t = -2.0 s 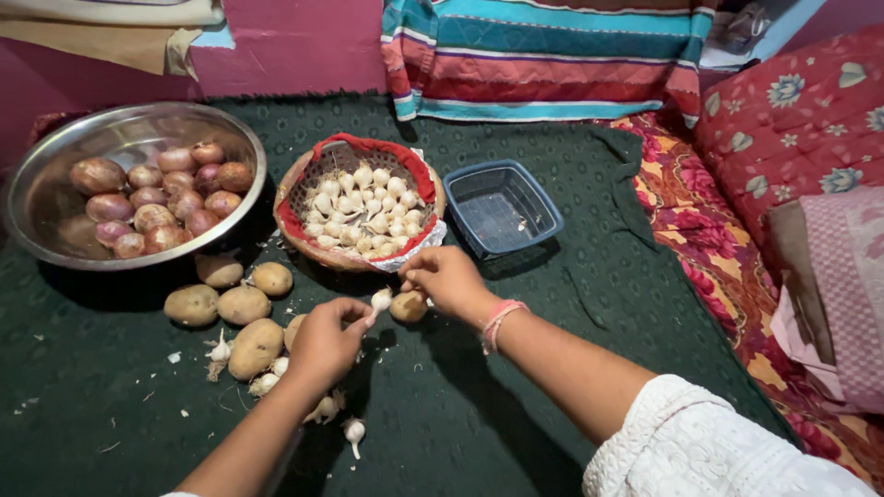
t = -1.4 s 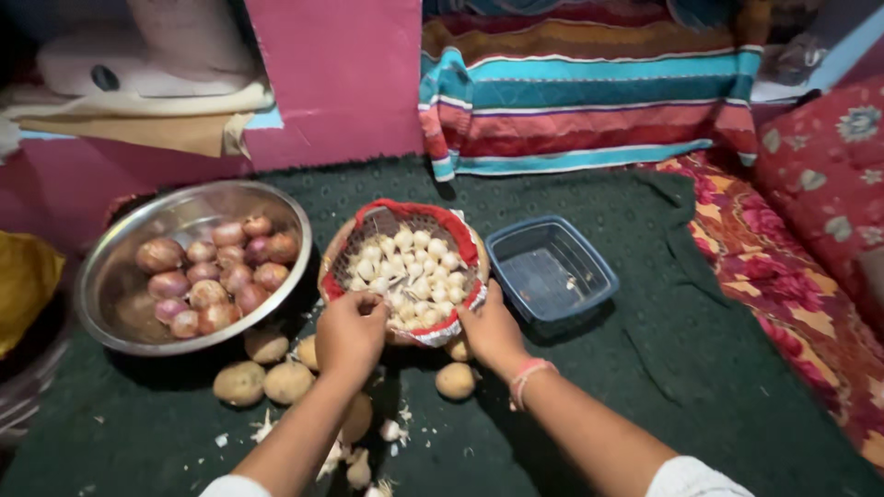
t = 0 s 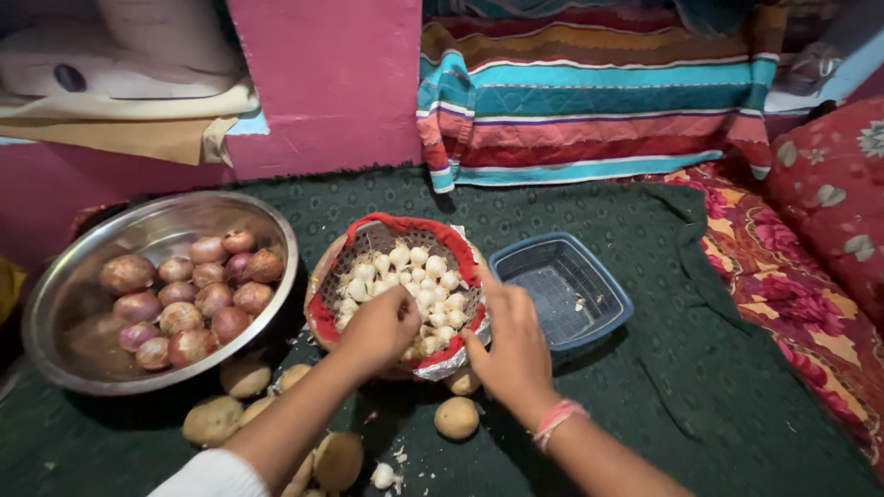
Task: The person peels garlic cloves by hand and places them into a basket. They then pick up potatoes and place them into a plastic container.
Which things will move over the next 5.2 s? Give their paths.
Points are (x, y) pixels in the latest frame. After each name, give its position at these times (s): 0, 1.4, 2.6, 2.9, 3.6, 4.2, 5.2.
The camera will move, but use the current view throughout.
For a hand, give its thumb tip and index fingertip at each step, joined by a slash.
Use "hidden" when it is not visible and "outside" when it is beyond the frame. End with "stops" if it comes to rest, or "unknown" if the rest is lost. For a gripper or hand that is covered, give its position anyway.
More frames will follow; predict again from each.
small white garlic bulb: hidden (352, 397) (356, 385) (366, 384) (368, 410) (381, 391) hidden
left hand: (417, 309)/(412, 307) (332, 396)/(348, 400) (351, 397)/(354, 399) (339, 414)/(343, 437) (356, 420)/(347, 411) (354, 407)/(355, 385) (400, 284)/(388, 277)
right hand: (469, 337)/(484, 272) (365, 388)/(367, 414) (364, 397)/(365, 408) (371, 389)/(350, 379) (359, 423)/(354, 351) (389, 406)/(384, 371) (441, 368)/(424, 355)

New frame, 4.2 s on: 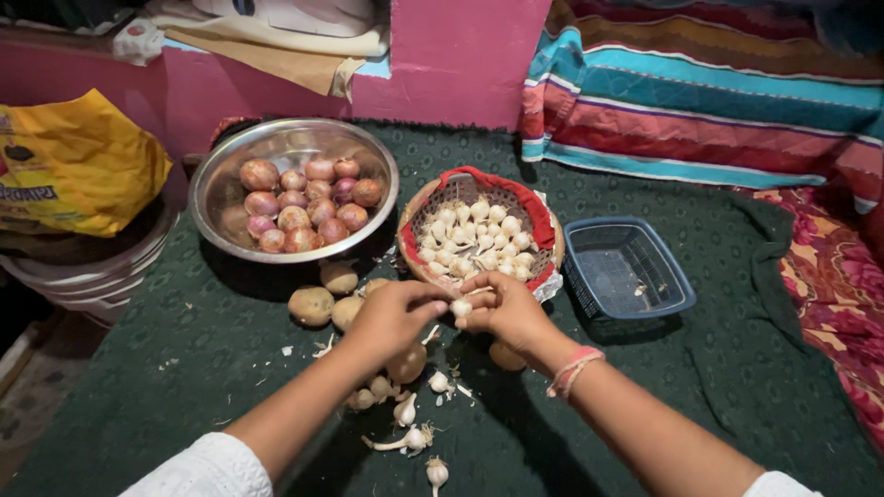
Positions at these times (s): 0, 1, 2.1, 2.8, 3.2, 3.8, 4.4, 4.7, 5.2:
garlic bulb with dry roots: hidden hidden hidden (320, 352) (320, 352) (325, 340) (326, 317) (306, 298) (345, 301)
left hand: (443, 308)/(445, 293) (484, 232)/(474, 225) (478, 231)/(482, 230) (380, 251)/(396, 255) (320, 327)/(334, 324) (310, 371)/(321, 347) (308, 341)/(325, 316) (315, 314)/(318, 292) (348, 314)/(348, 295)
right hand: (465, 321)/(465, 293) (512, 304)/(500, 290) (516, 302)/(503, 291) (482, 285)/(475, 265) (409, 322)/(396, 307) (334, 356)/(332, 327) (315, 321)/(328, 313) (312, 294)/(326, 314) (361, 309)/(358, 309)

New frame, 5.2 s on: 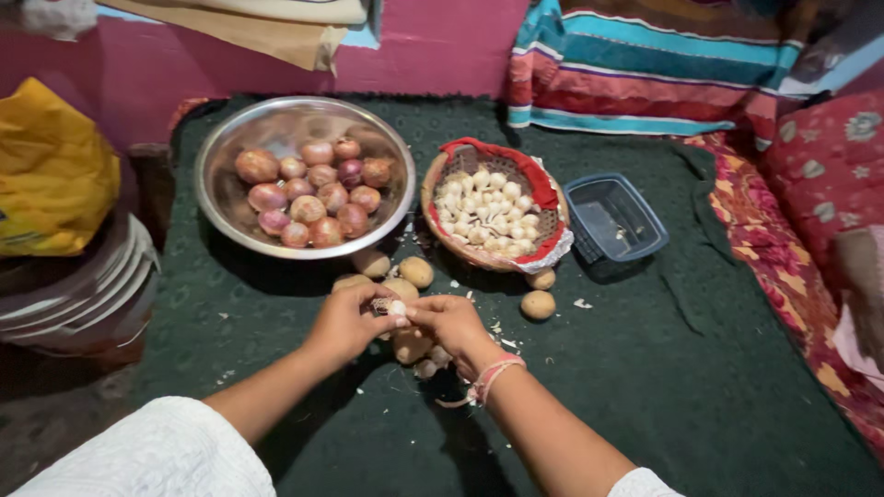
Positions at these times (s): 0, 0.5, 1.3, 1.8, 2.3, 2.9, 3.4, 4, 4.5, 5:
garlic bulb with dry roots: (395, 308) (418, 275) (523, 232) hidden hidden hidden hidden hidden hidden hidden
white garlic bulb with short stem: (462, 382) (462, 382) (462, 382) (462, 382) (462, 382) (462, 382) (462, 382) (462, 382) (464, 378) (455, 329)
left hand: (403, 321)/(395, 301) (427, 286)/(422, 271) (465, 261)/(468, 252) (465, 257)/(466, 255) (462, 258)/(465, 254) (459, 256)/(466, 254) (458, 261)/(462, 257) (455, 315)/(461, 306) (445, 355)/(452, 348) (451, 315)/(456, 321)
right hand: (410, 312)/(403, 313) (458, 343)/(448, 305) (519, 237)/(526, 232) (489, 228)/(492, 225) (485, 225)/(487, 221) (476, 227)/(478, 222) (479, 231)/(474, 226) (485, 313)/(484, 307) (479, 386)/(477, 365) (477, 327)/(475, 322)

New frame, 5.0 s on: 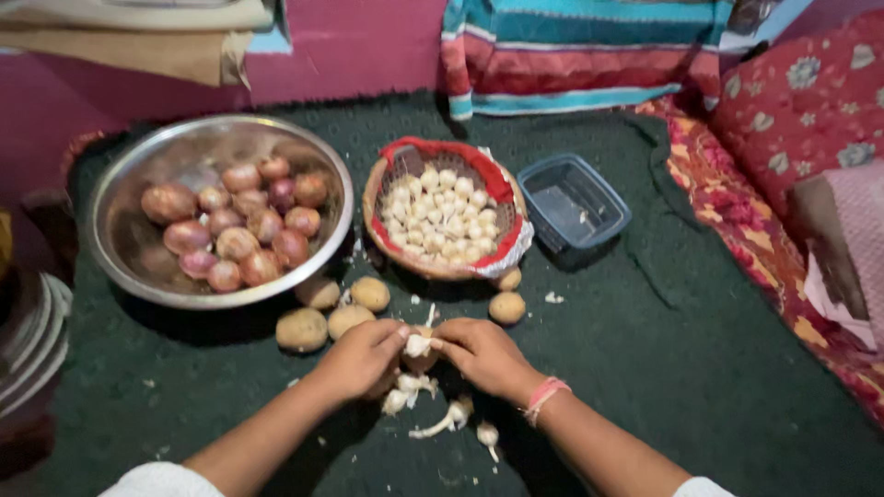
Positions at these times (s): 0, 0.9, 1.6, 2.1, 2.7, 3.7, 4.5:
white garlic bulb with short stem: (417, 345) (463, 213) hidden hidden hidden hidden hidden
small cream garlic bulb: (407, 382) (407, 382) (407, 382) (407, 382) (407, 379) (419, 332) (387, 295)
small cream garlic bulb: (395, 400) (395, 400) (395, 400) (395, 400) (399, 395) (398, 338) (371, 285)
left hand: (407, 335)/(415, 339) (416, 266)/(419, 249) (412, 266)/(419, 248) (401, 290)/(408, 269) (389, 418)/(388, 389) (406, 332)/(406, 332) (380, 281)/(380, 306)
right hand: (434, 346)/(432, 340) (460, 220)/(468, 210) (452, 229)/(454, 220) (464, 252)/(459, 244) (417, 390)/(417, 378) (419, 345)/(415, 317) (463, 322)/(462, 318)

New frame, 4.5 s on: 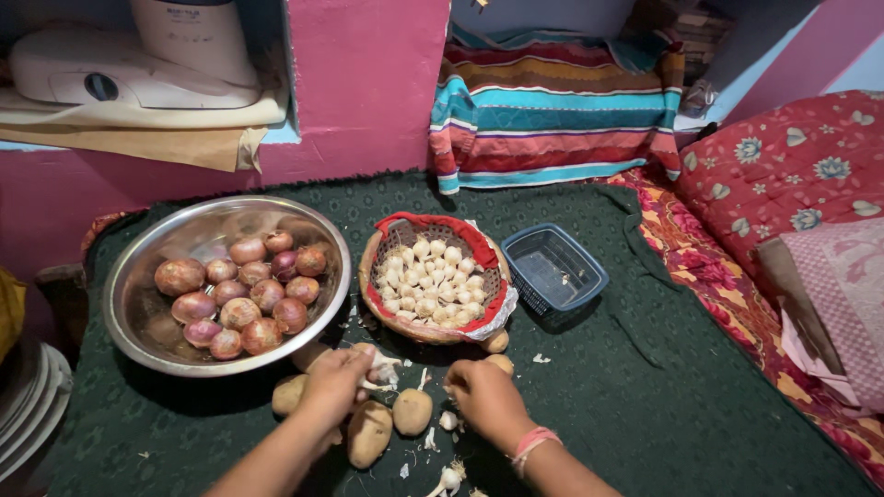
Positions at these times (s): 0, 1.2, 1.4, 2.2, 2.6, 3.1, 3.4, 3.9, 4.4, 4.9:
small cream garlic bulb: (378, 364) (385, 358) (402, 367) (405, 316) (438, 295) (480, 261) stops
small cream garlic bulb: (363, 355) (366, 360) (383, 368) (388, 313) (421, 300) (414, 295) (415, 294) (415, 294) (415, 295) (405, 286)
left hand: (371, 351)/(372, 376) (390, 366)/(386, 354) (409, 368)/(400, 362) (413, 321)/(398, 305) (447, 294)/(431, 304) (434, 289)/(429, 291) (435, 290)/(430, 292) (436, 289)/(430, 293) (438, 292)/(431, 295) (413, 290)/(408, 275)
right hand: (450, 389)/(449, 385) (457, 405)/(450, 373) (442, 377)/(435, 351) (489, 301)/(497, 279) (447, 308)/(440, 280) (482, 266)/(475, 258) (486, 257)/(480, 256) stops

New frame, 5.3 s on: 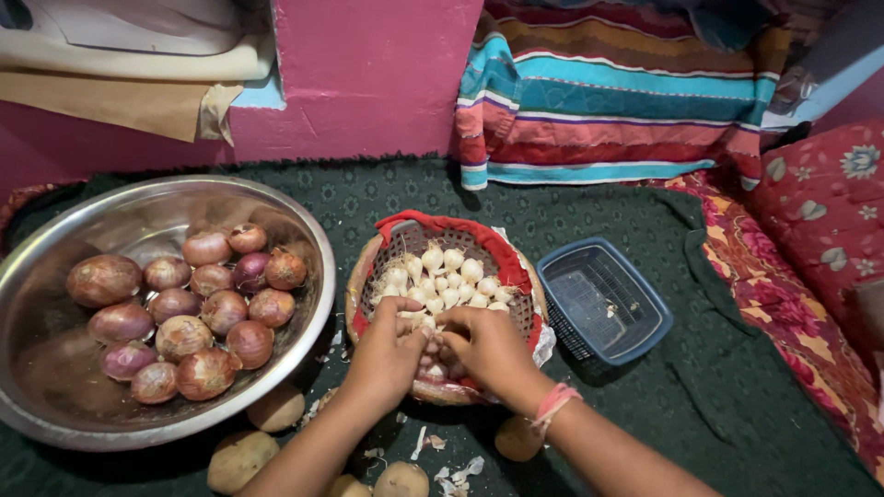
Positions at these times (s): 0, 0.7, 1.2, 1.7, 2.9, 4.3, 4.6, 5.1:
small cream garlic bulb: (414, 320) (417, 298) hidden hidden hidden hidden hidden hidden
small round white garlic bulb: outside outside outside outside outside (503, 300) (474, 295) (456, 304)
left hand: (426, 330)/(420, 309) (434, 303)/(421, 288) (434, 313)/(426, 304) (424, 317)/(422, 309) outside (398, 462)/(410, 424) (419, 423)/(428, 410) (414, 420)/(429, 398)
right hand: (440, 335)/(435, 322) (490, 336)/(484, 329) (488, 337)/(483, 333) (490, 335)/(483, 326) outside (515, 327)/(510, 313) (481, 304)/(493, 307) (466, 320)/(476, 314)

